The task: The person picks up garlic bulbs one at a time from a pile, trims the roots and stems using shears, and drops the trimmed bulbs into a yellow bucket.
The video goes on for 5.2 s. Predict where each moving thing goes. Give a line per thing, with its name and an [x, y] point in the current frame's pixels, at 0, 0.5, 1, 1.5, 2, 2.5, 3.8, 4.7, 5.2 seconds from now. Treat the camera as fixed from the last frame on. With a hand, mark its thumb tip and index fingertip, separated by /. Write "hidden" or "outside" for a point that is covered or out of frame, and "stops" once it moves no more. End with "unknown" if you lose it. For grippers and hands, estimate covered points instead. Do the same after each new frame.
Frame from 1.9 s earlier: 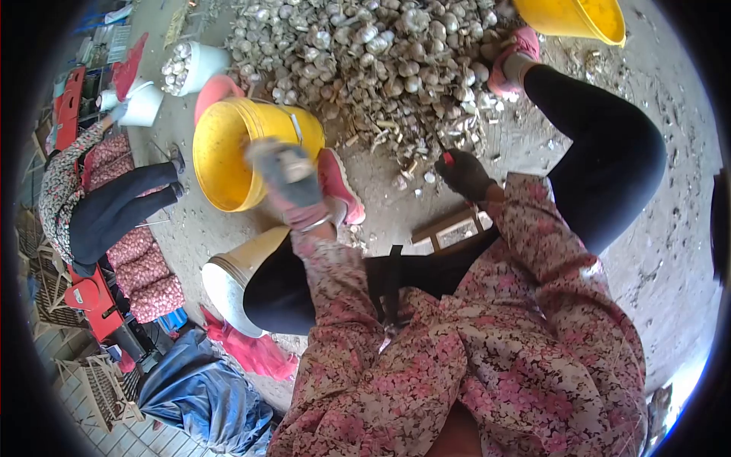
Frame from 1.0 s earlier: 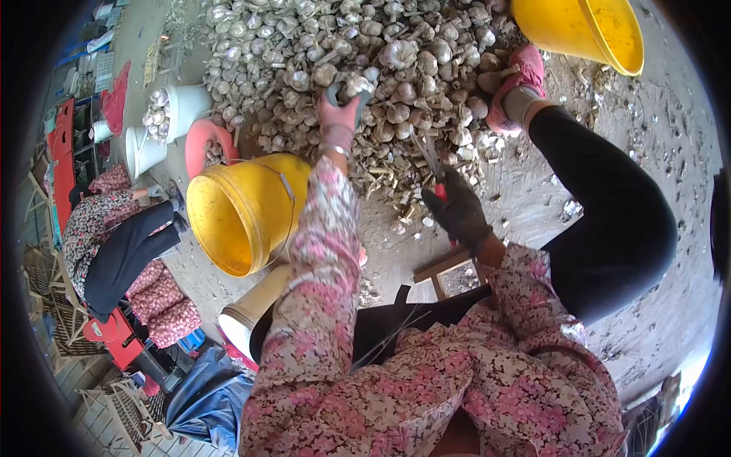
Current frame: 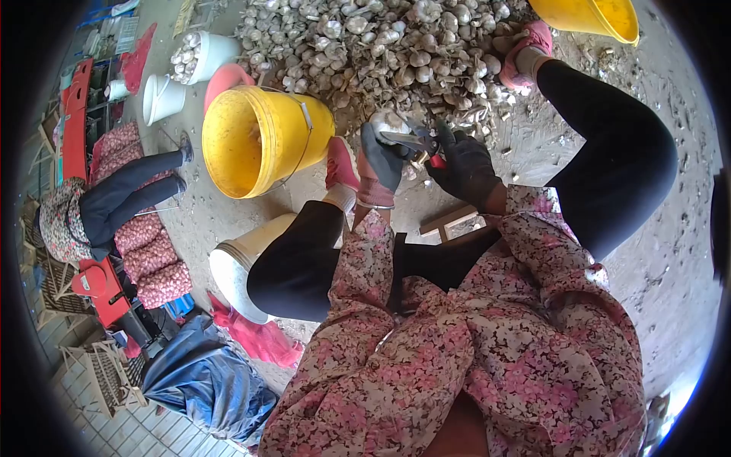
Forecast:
red-handled shears: [420, 145] [434, 149] [433, 149] [462, 128] [469, 107] [465, 106] [435, 150] [453, 118] [437, 102]
garlic bulb: [389, 126] [404, 135] [403, 142] [302, 135] hidden hidden hidden hidden hidden
garlic bulb: hidden hidden hidden hidden [429, 7] [406, 24] [398, 146] hidden hidden
garlic bulb: hidden hidden hidden hidden hidden hidden hidden [396, 26] [398, 73]
left hand: [363, 123]/[389, 114] [392, 128]/[404, 123] [392, 133]/[396, 124] [286, 155]/[303, 119] [424, 19]/outside [401, 26]/[408, 25] [414, 158]/[393, 133] [390, 44]/[387, 24] [405, 79]/[399, 66]
right hand: [433, 162]/[445, 123] [441, 167]/[445, 147] [442, 162]/[443, 151] [447, 136]/[451, 147] [450, 111]/[452, 118] [447, 113]/[453, 117] [445, 162]/[447, 149] [436, 122]/[438, 131] [444, 117]/[457, 90]

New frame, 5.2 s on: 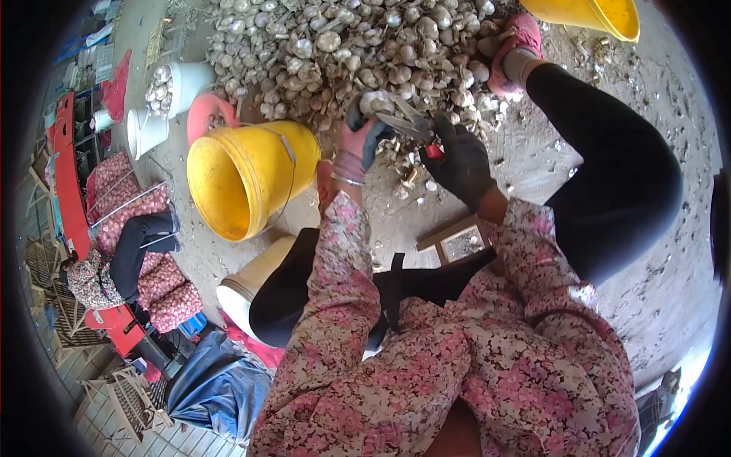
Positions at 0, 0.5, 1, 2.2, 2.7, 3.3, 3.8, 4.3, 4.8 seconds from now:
red-handled shears: [420, 135] [424, 185] [440, 160] [408, 154] [406, 196] [414, 186] [433, 180] [437, 151] [428, 135]
garlic bulb: [375, 105] [388, 171] [292, 176] hidden hidden hidden hidden hidden hidden
garlic bulb: [328, 41] [328, 41] [328, 41] [365, 150] [362, 187] [375, 173] [399, 191] hidden hidden
left hand: [383, 113]/[375, 96] [405, 185]/[388, 161] [301, 186]/[299, 171] [344, 151]/[360, 140] [372, 190]/[354, 171] [397, 184]/[372, 161] [408, 209]/[392, 181] [335, 101]/[329, 90] [361, 77]/[353, 64]
right hand: [429, 151]/[441, 119] [433, 201]/[439, 176] [430, 170]/[436, 178] [404, 176]/[411, 149] [414, 213]/[415, 181] [422, 209]/[429, 169] [437, 193]/[444, 189] [423, 162]/[419, 175] [420, 151]/[431, 138]

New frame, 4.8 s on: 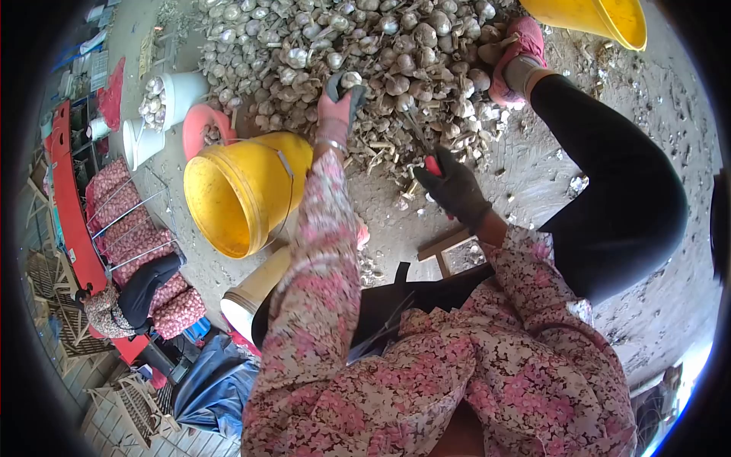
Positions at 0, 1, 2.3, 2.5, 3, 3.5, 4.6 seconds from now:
red-handled shears: [427, 154] [426, 200] [456, 151] [447, 151] [429, 202] [449, 167] [414, 222]
garlic bulb: [349, 81] [365, 198] hidden hidden hidden hidden hidden
garlic bulb: hidden hidden [397, 82] [384, 91] [382, 178] hidden hidden
left hand: [357, 91]/[349, 76] [370, 206]/[371, 194] [391, 96]/[394, 71] [396, 106]/[389, 86] [393, 189]/[383, 170] [350, 114]/[334, 97] [356, 211]/[375, 199]
right hand: [419, 172]/[431, 157] [419, 223]/[425, 218] [436, 161]/[440, 167] [436, 167]/[452, 147] [431, 214]/[437, 203] [430, 175]/[430, 183] [407, 244]/[410, 229]

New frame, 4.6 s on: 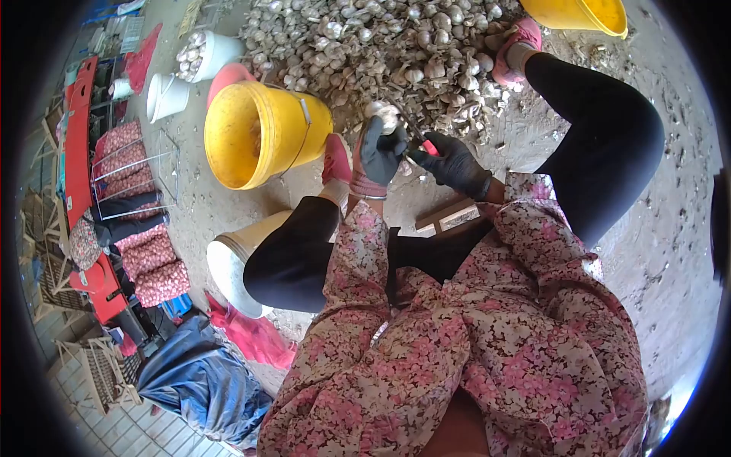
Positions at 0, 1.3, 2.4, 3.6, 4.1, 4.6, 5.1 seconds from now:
red-handled shears: [420, 139] [451, 106] [429, 146] [445, 111] [433, 122] [424, 144] [425, 124]
garlic bulb: hidden [402, 78] [396, 130] hidden hidden hidden hidden
garlic bulb: hidden hidden hidden [403, 78] [405, 94] [395, 119] [383, 122]
left hand: [371, 116]/[388, 113] [418, 78]/[417, 83] [407, 140]/[394, 120] [409, 88]/[390, 71] [401, 93]/[405, 91] [394, 131]/[391, 117] [396, 131]/[380, 114]
right hand: [412, 156]/[415, 151] [436, 113]/[439, 117] [437, 160]/[440, 133] [439, 127]/[457, 120] [430, 139]/[441, 130] [421, 163]/[433, 144] [429, 139]/[444, 109]

